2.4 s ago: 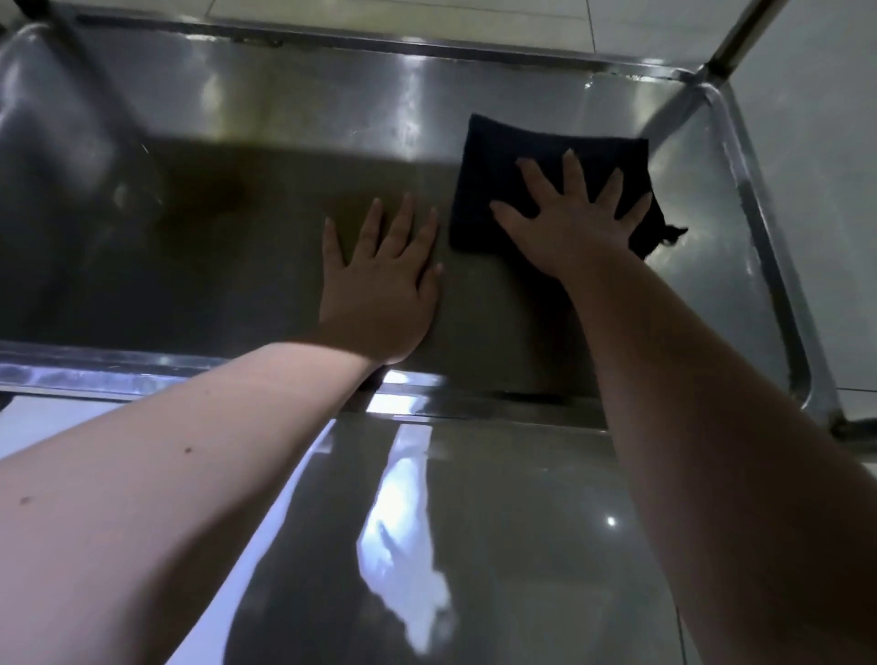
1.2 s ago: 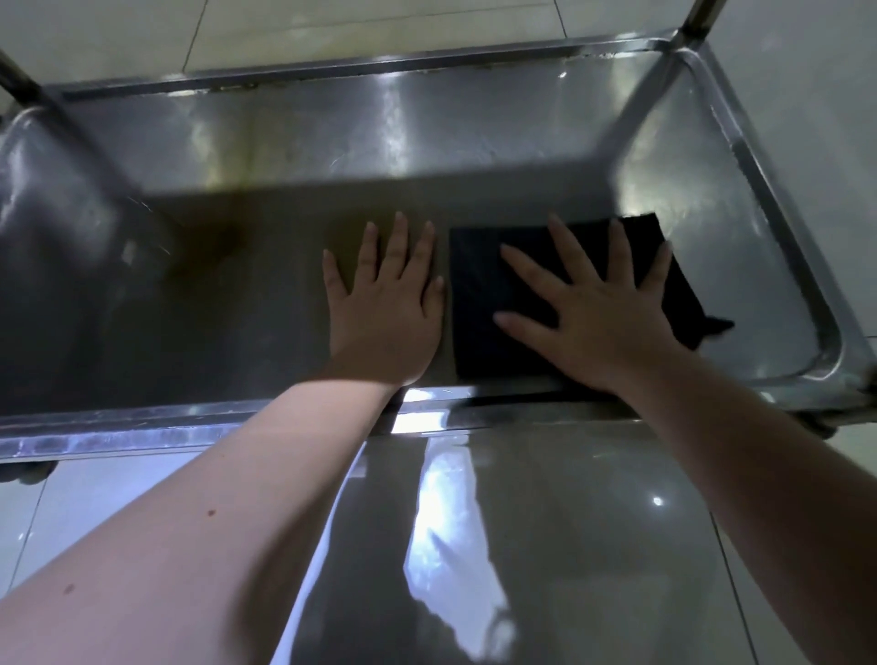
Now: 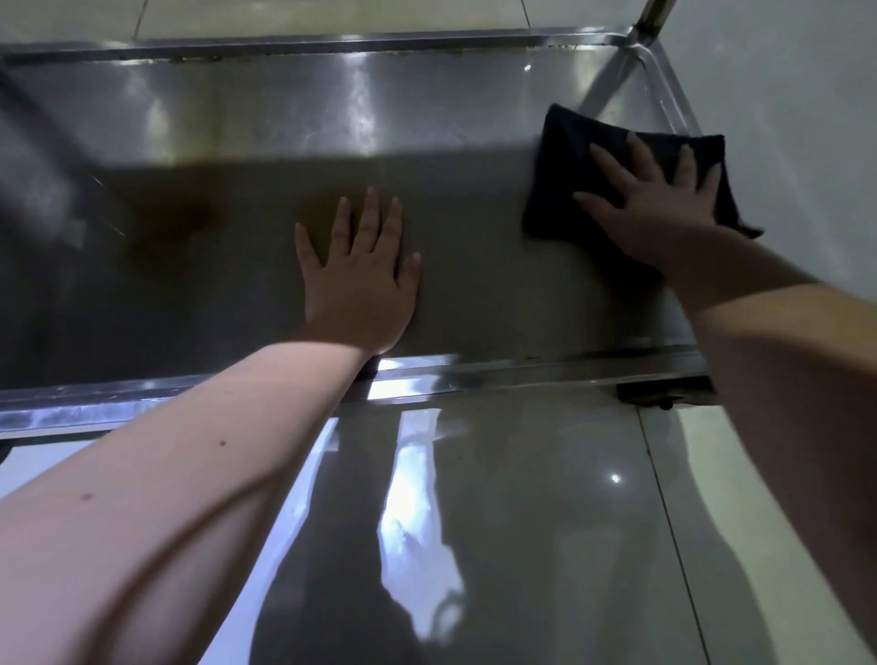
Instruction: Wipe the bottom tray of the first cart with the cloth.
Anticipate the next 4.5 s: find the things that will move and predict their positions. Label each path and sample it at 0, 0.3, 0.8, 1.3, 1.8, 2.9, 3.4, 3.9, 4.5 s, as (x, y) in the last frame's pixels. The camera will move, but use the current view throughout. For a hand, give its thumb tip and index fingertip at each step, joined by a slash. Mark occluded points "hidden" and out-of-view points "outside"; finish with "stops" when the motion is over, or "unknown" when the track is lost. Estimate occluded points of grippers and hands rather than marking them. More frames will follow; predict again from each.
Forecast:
dark folded cloth: (630, 188) (579, 226) (537, 294) (496, 299) (499, 302) (368, 310) (379, 155) (375, 313) (382, 312)
left hand: (409, 250)/(388, 197) (390, 247)/(378, 195) (392, 248)/(382, 196) (391, 253)/(387, 199) (251, 257)/(252, 206) (252, 260)/(250, 208) (256, 261)/(250, 208) (255, 262)/(258, 211) (443, 320)/(427, 254)
right hand: (560, 200)/(582, 152) (539, 244)/(543, 186) (515, 319)/(514, 248) (443, 336)/(444, 262) (443, 333)/(448, 261) (320, 351)/(324, 280) (325, 174)/(343, 130) (326, 346)/(334, 278) (476, 269)/(486, 228)

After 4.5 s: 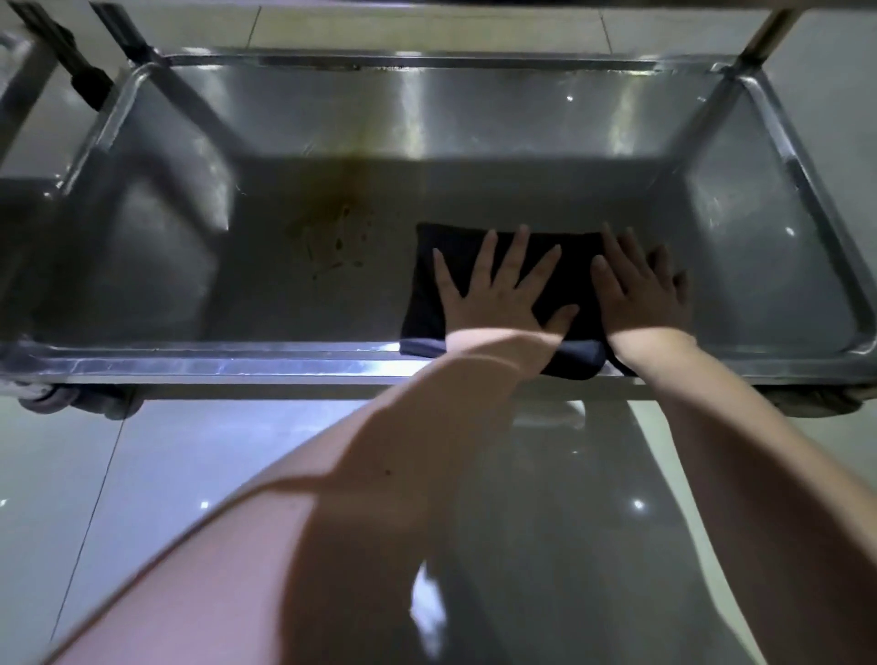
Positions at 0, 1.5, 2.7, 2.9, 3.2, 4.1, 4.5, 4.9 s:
dark folded cloth: (507, 298) (355, 229) (332, 167) (350, 168) (440, 186) (252, 231) (335, 287) (249, 275)
left hand: (568, 308)/(554, 248) (409, 242)/(398, 194) (404, 175)/(379, 129) (432, 177)/(403, 132) (514, 203)/(493, 154) (334, 249)/(311, 193) (391, 318)/(371, 241) (334, 298)/(304, 226)
right hand: (595, 266)/(604, 229) (471, 256)/(475, 213) (467, 259)/(508, 209) (475, 265)/(511, 209) (486, 269)/(523, 210) (459, 267)/(499, 211) (462, 268)/(496, 212) (360, 243)/(377, 189)

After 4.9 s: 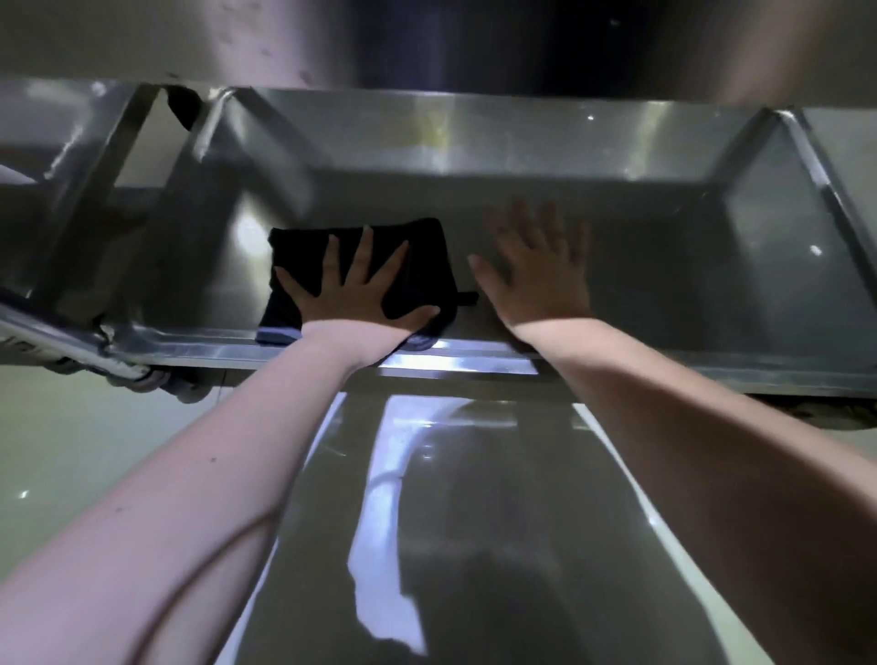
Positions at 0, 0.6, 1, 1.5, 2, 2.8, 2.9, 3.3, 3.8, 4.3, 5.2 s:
dark folded cloth: (359, 284) (223, 298) (280, 200) (231, 296) (268, 176) (262, 267) (281, 227) (418, 186) (332, 187) (392, 200) (573, 312)
left hand: (437, 306)/(405, 241) (296, 320)/(271, 252) (348, 210)/(323, 159) (302, 325)/(284, 257) (336, 195)/(316, 146) (336, 277)/(313, 216) (352, 238)/(326, 184) (482, 211)/(460, 160) (419, 195)/(385, 152) (461, 220)/(438, 168) (634, 338)/(615, 273)
right hand: (462, 258)/(475, 209) (408, 276)/(421, 228) (405, 280)/(414, 230) (402, 281)/(414, 232) (402, 277)/(414, 229) (457, 269)/(481, 222) (458, 268)/(482, 221) (462, 271)/(488, 221) (459, 270)/(485, 223) (593, 286)/(611, 240) (655, 264)/(660, 234)

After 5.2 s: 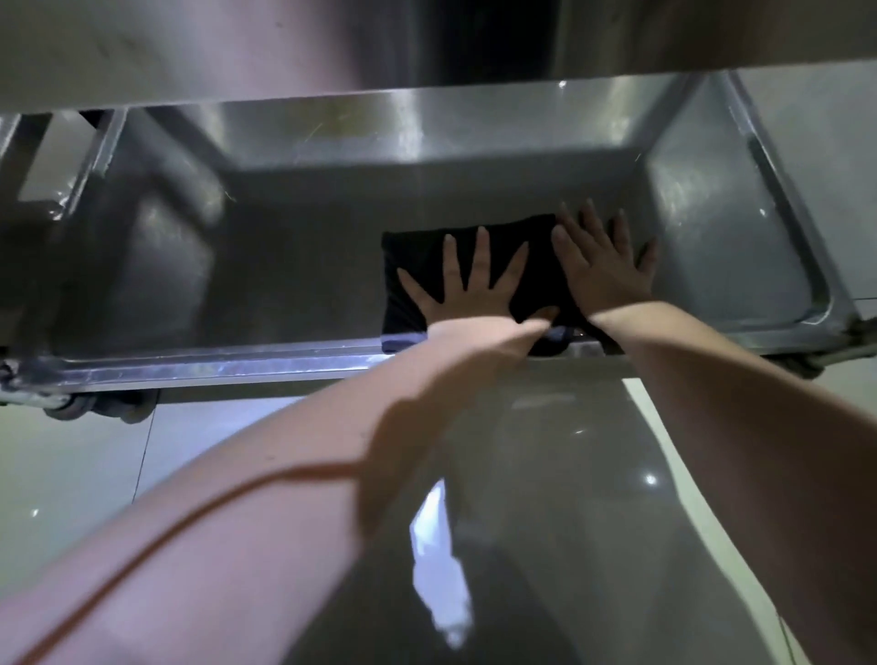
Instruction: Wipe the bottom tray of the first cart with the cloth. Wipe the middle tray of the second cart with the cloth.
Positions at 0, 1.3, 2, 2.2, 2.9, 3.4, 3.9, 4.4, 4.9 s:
dark folded cloth: (480, 285) (544, 282) (546, 280) (518, 279) (858, 442) hidden hidden hidden hidden
left hand: (538, 306)/(518, 242) (439, 257)/(439, 214) (431, 236)/(429, 209) (490, 242)/(485, 210) (692, 405)/(686, 419) unknown
right hand: (558, 228)/(566, 197) (471, 295)/(469, 239) (484, 277)/(496, 225) (551, 248)/(548, 203) outside unknown

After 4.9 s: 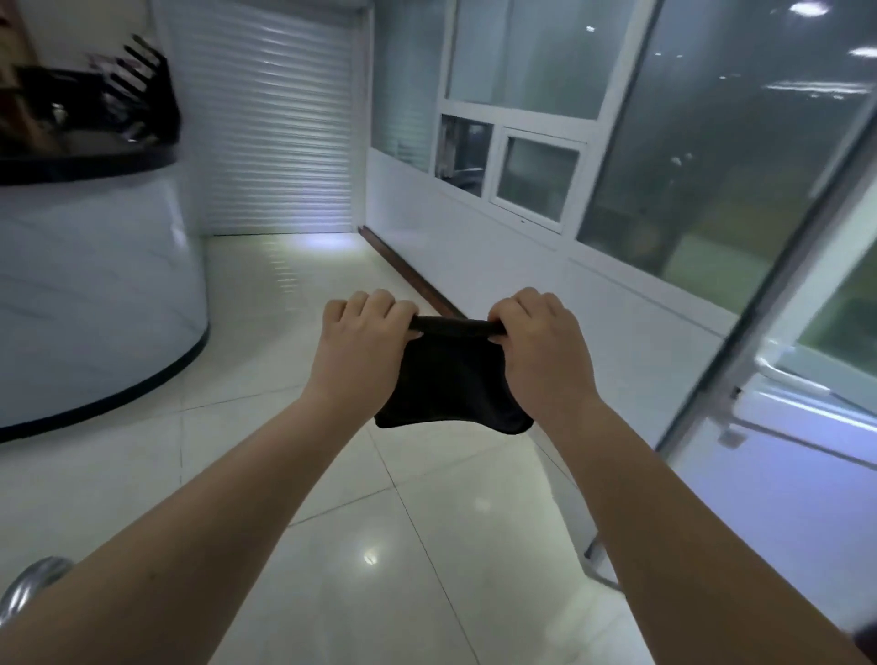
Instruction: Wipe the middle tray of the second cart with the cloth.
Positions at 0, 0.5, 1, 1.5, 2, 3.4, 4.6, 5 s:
dark folded cloth: (454, 373) (275, 300) (128, 272) outside outside outside outside outside
left hand: (405, 325)/(402, 318) (227, 282)/(223, 280) (79, 267)/(78, 266) outside outside outside outside outside
right hand: (508, 328)/(501, 326) (299, 267)/(292, 267) (149, 247)/(140, 244) outside outside outside outside outside

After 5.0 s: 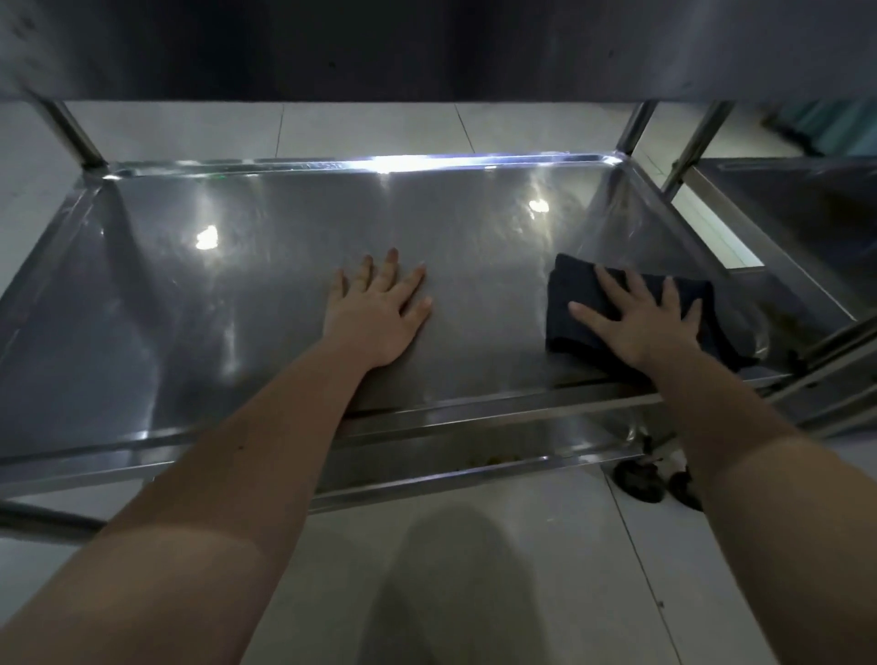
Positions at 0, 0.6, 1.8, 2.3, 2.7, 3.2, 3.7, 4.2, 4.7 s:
dark folded cloth: (633, 318) (678, 320) (692, 320) (695, 324) (694, 324) (480, 337) (427, 340) (329, 324) (216, 359)
left hand: (425, 297)/(418, 261) (423, 288)/(415, 255) (491, 275)/(483, 245) (491, 277)/(483, 248) (415, 300)/(418, 264) (374, 270)/(380, 236) (475, 336)/(441, 283) (392, 330)/(368, 273) (265, 368)/(238, 301)
right hand: (571, 304)/(599, 265) (616, 313)/(627, 268) (642, 320)/(645, 273) (641, 333)/(645, 282) (632, 329)/(639, 282) (413, 350)/(434, 298) (512, 311)/(514, 279) (472, 325)/(484, 280) (295, 297)/(306, 261)

